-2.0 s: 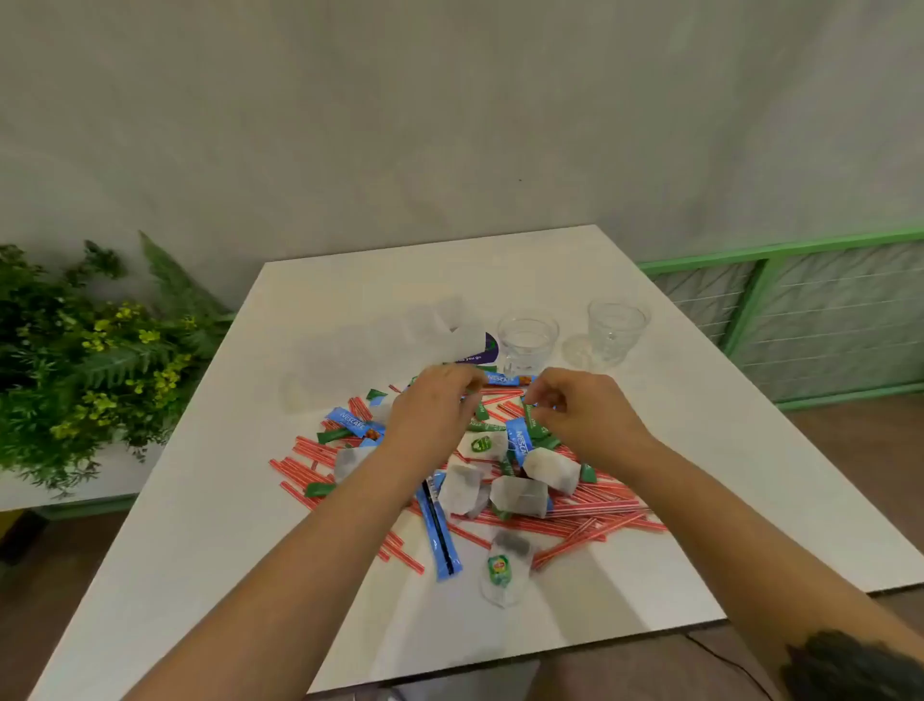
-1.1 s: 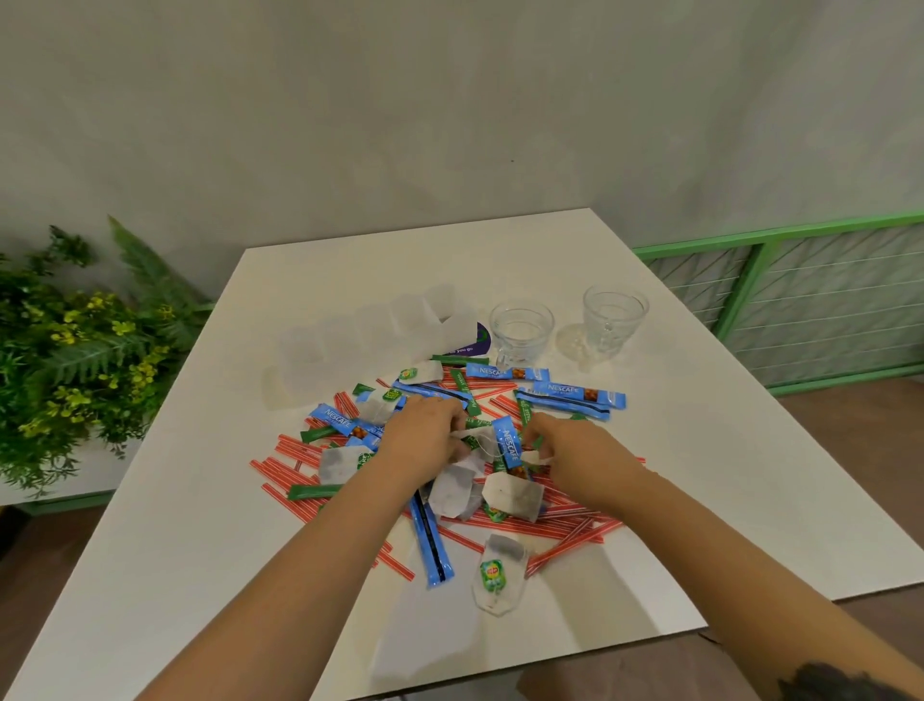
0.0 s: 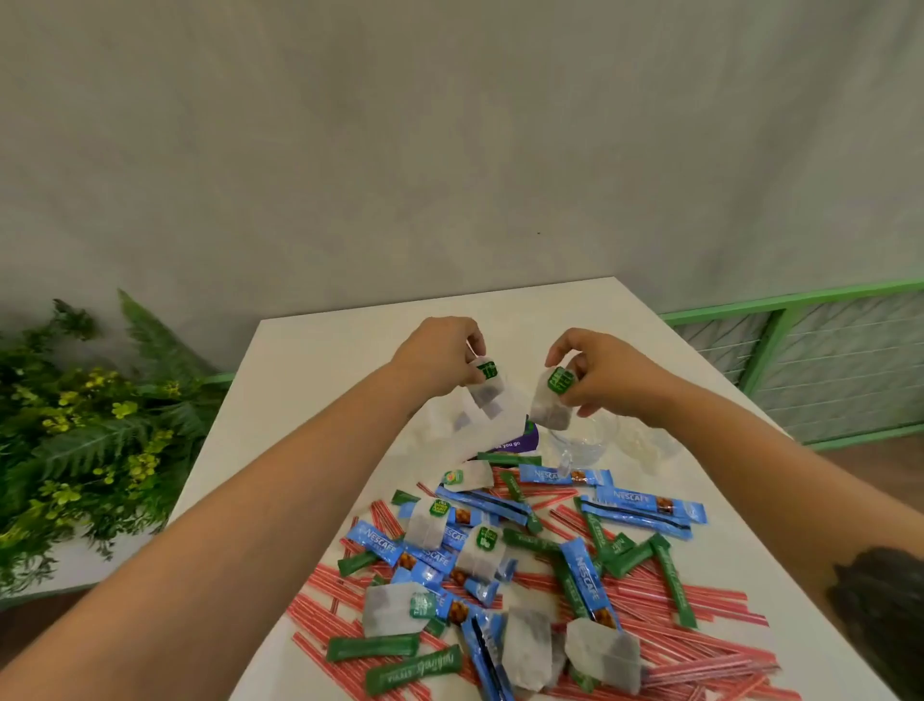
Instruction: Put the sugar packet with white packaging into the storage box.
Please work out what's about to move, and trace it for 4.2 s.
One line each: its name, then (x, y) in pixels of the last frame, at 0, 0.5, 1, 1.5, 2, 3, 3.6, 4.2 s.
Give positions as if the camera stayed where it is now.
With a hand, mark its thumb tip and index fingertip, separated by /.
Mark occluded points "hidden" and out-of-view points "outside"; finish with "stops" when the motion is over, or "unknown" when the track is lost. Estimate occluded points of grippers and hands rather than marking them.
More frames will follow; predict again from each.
white tea bag with green tag: (553, 397) (508, 380) (505, 398) (497, 405) (494, 405) (486, 393) stops
left hand: (477, 374)/(480, 355) (480, 366)/(481, 357) (476, 385)/(479, 368) (475, 383)/(478, 378) (482, 374)/(477, 369) (440, 439)/(442, 430) (427, 519)/(436, 480) (425, 503)/(439, 485)
right hand: (563, 403)/(546, 369) (512, 375)/(509, 366) (496, 391)/(494, 383) (492, 382)/(490, 381) (487, 385)/(487, 381) (464, 438)/(445, 437) (483, 480)/(451, 458) (478, 479)/(449, 464)

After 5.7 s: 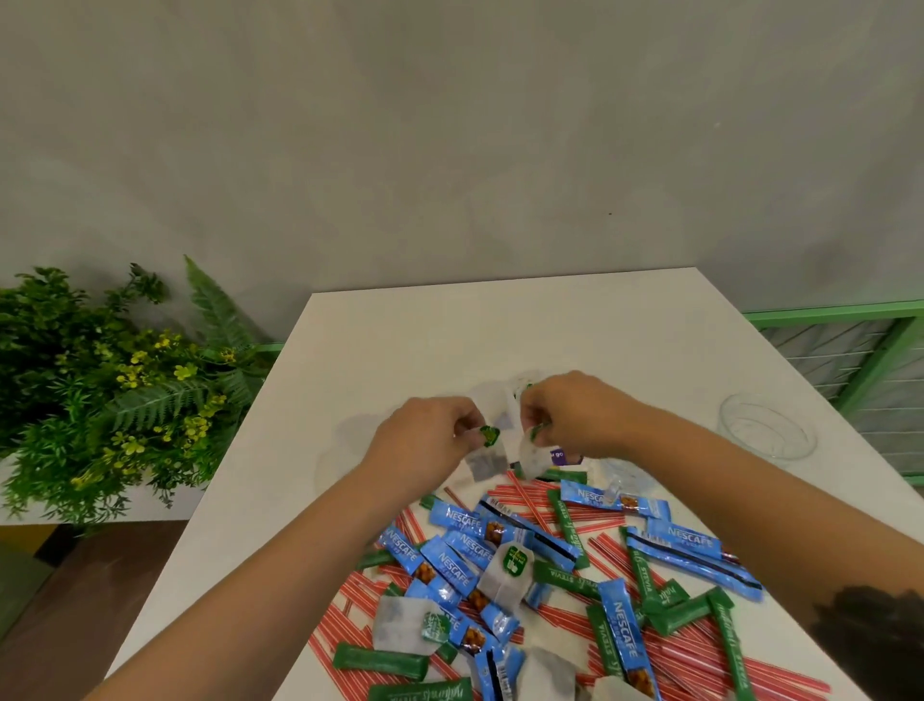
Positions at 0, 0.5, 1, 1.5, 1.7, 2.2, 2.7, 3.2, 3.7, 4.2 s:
white tea bag with green tag: (485, 454) (535, 386) (533, 405) (527, 407) (529, 391) hidden hidden hidden hidden hidden
white tea bag with green tag: (534, 455) (551, 387) (543, 405) (537, 410) (536, 403) stops
white tea bag with green tag: (410, 624) (410, 624) (410, 624) (410, 624) (410, 624) (410, 624) (410, 624) (405, 636) (421, 596) (506, 411)
white tea bag with green tag: (507, 575) (507, 575) (507, 575) (507, 575) (507, 575) (507, 575) (507, 575) (506, 573) (502, 584) (552, 444)
left hand: (483, 430)/(482, 426) (538, 357)/(538, 354) (522, 386)/(527, 384) (530, 384)/(531, 379) (528, 378)/(526, 360) (503, 430)/(498, 411) (463, 567)/(466, 557) (424, 615)/(447, 591) (446, 575)/(451, 563) (503, 393)/(508, 385)
right hand: (537, 433)/(526, 427) (561, 369)/(556, 362) (547, 395)/(540, 383) (544, 391)/(540, 385) (543, 394)/(540, 374) (525, 419)/(530, 399) (517, 537)/(515, 532) (504, 570)/(518, 534) (505, 572)/(512, 546) (564, 444)/(564, 430)

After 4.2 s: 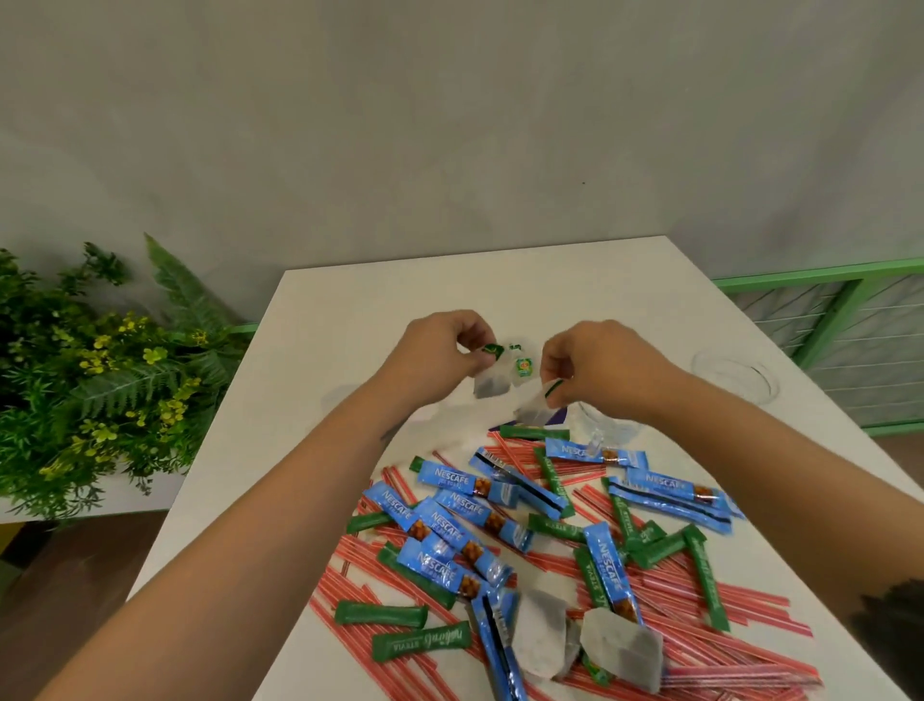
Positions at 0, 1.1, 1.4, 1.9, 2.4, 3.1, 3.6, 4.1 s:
white tea bag with green tag: (537, 402) (525, 369) (525, 377) (521, 371) stops
white tea bag with green tag: (540, 632) (540, 632) (540, 632) (540, 632) (540, 632) (539, 625) (544, 615) (533, 541)
white tea bag with green tag: (622, 648) (622, 648) (622, 648) (622, 648) (622, 648) (624, 655) (595, 626) (632, 591)
left hand: (488, 356)/(493, 348) (512, 362)/(510, 360) (517, 366)/(514, 361) (515, 365)/(514, 348) (521, 394)/(514, 376) (556, 687)/(554, 628) (552, 643)/(544, 621) (533, 532)/(533, 533)
right hand: (549, 402)/(549, 388) (532, 362)/(518, 354) (532, 365)/(527, 361) (528, 367)/(527, 355) (529, 380)/(532, 357) (591, 652)/(594, 625) (600, 665)/(592, 622) (615, 561)/(579, 542)

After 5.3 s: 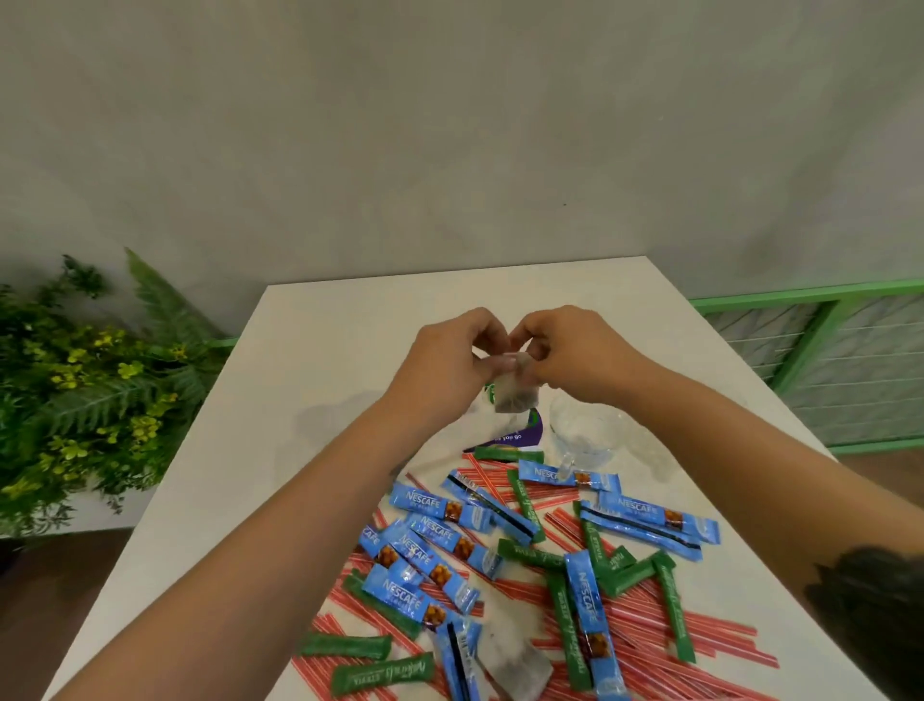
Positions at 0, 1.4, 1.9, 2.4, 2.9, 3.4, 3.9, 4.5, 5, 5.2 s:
white tea bag with green tag: (507, 383) (491, 390) (491, 398) hidden hidden hidden hidden hidden hidden hidden
white tea bag with green tag: (520, 387) (505, 381) (502, 394) (498, 407) (492, 393) stops
white tea bag with green tag: (514, 662) (514, 662) (514, 662) (514, 662) (514, 662) (514, 662) (514, 662) (513, 654) (523, 647) (523, 593)
white tea bag with green tag: outside outside outside outside outside outside outside outside outside (555, 664)
left hand: (513, 355)/(506, 350) (480, 375)/(487, 367) (482, 378)/(487, 371) (487, 397)/(491, 378) (481, 381)/(478, 357) (500, 508)/(501, 483) (499, 618)/(508, 589) (499, 630)/(505, 611) (520, 615)/(522, 613) (524, 571)/(526, 573)
right hand: (512, 368)/(504, 347) (511, 378)/(503, 368) (510, 385)/(498, 383) (499, 400)/(497, 396) (495, 395)/(487, 382) (538, 471)/(529, 452) outside outside outside (539, 679)/(559, 653)

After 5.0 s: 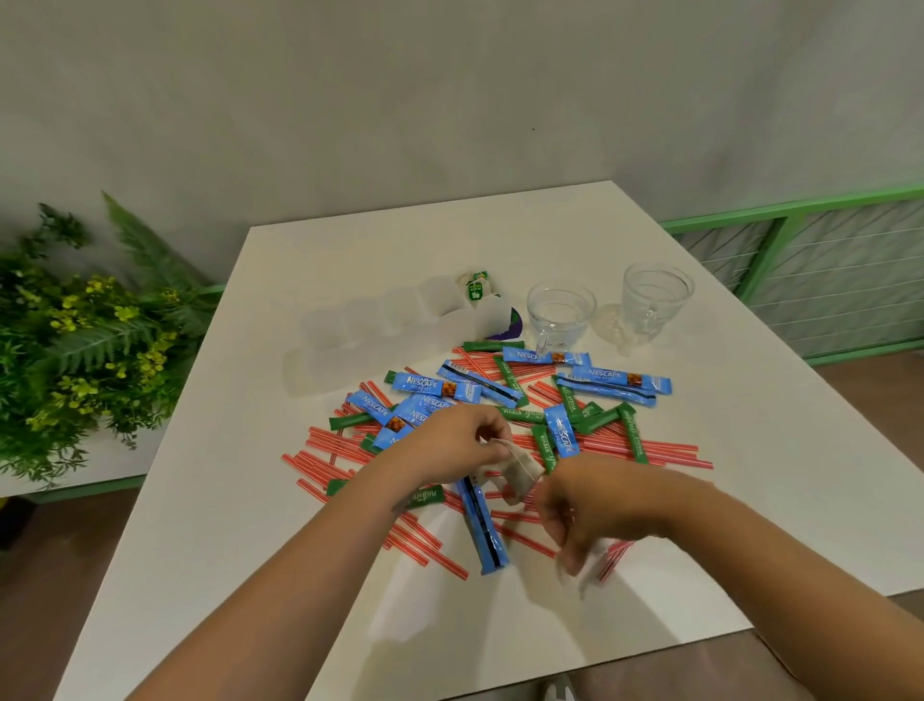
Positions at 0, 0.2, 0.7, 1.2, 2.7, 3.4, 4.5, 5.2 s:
white tea bag with green tag: (514, 468) (511, 426) (510, 366) (504, 287) (478, 286) (476, 299) (477, 293) hidden
white tea bag with green tag: (583, 565) (539, 468) (522, 378) (514, 293) (487, 288) (483, 297) (489, 295) (478, 277)
left hand: (510, 446)/(512, 444) (512, 410)/(513, 412) (533, 390)/(524, 353) (509, 309)/(502, 270) (474, 283)/(477, 282) (473, 283)/(476, 281) (465, 272)/(476, 263) (445, 272)/(448, 257)
right hand: (556, 565)/(559, 547) (527, 469)/(541, 446) (510, 379)/(523, 352) (510, 300)/(514, 283) (490, 283)/(490, 283) (486, 294)/(483, 297) (488, 275)/(484, 280) (482, 273)/(482, 267)

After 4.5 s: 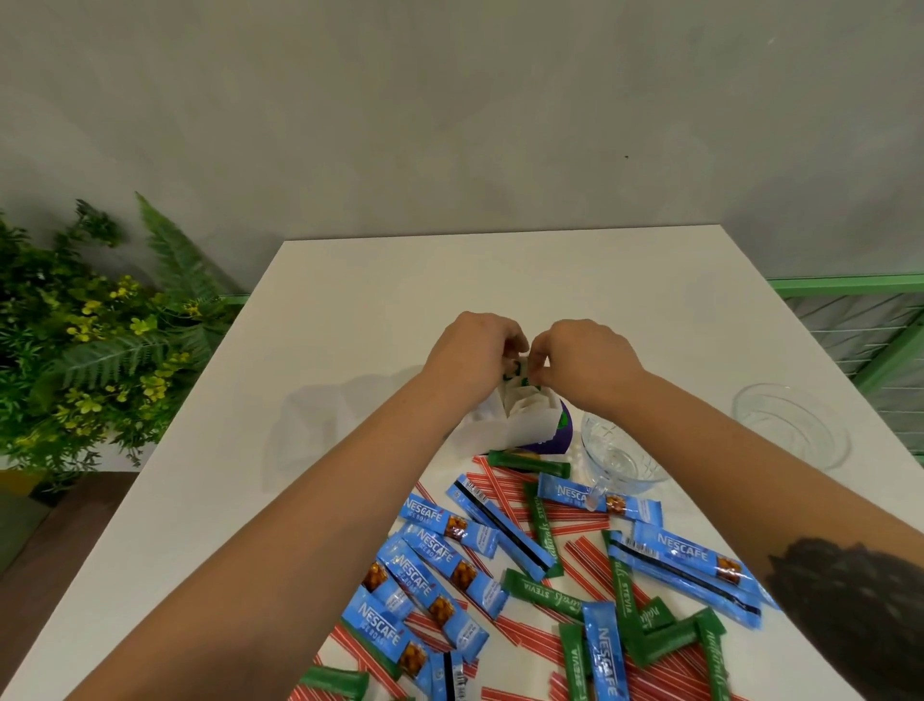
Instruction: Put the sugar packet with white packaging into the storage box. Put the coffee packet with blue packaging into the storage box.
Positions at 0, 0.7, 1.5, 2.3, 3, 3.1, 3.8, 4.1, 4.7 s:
blue Nescafe coffee stick: (446, 523) (446, 523) (443, 525) (456, 525) (456, 358) (456, 345) (452, 360) (451, 369) (453, 369)
blue Nescafe coffee stick: (501, 526) (501, 526) (479, 511) (504, 491) (499, 324) (494, 314) (481, 363) stops
left hand: (505, 356)/(522, 343) (472, 373)/(480, 350) (424, 499)/(398, 465) (433, 487)/(427, 494) (447, 318)/(443, 310) (445, 308)/(447, 297) (453, 331)/(455, 318) (449, 344)/(451, 327) (455, 354)/(439, 289)
right hand: (536, 366)/(529, 369) (525, 378)/(526, 365) (525, 544)/(506, 537) (521, 514)/(491, 495) (485, 319)/(491, 323) (483, 309)/(489, 311) (476, 361)/(485, 350) (470, 356)/(479, 347) (470, 356)/(492, 309)

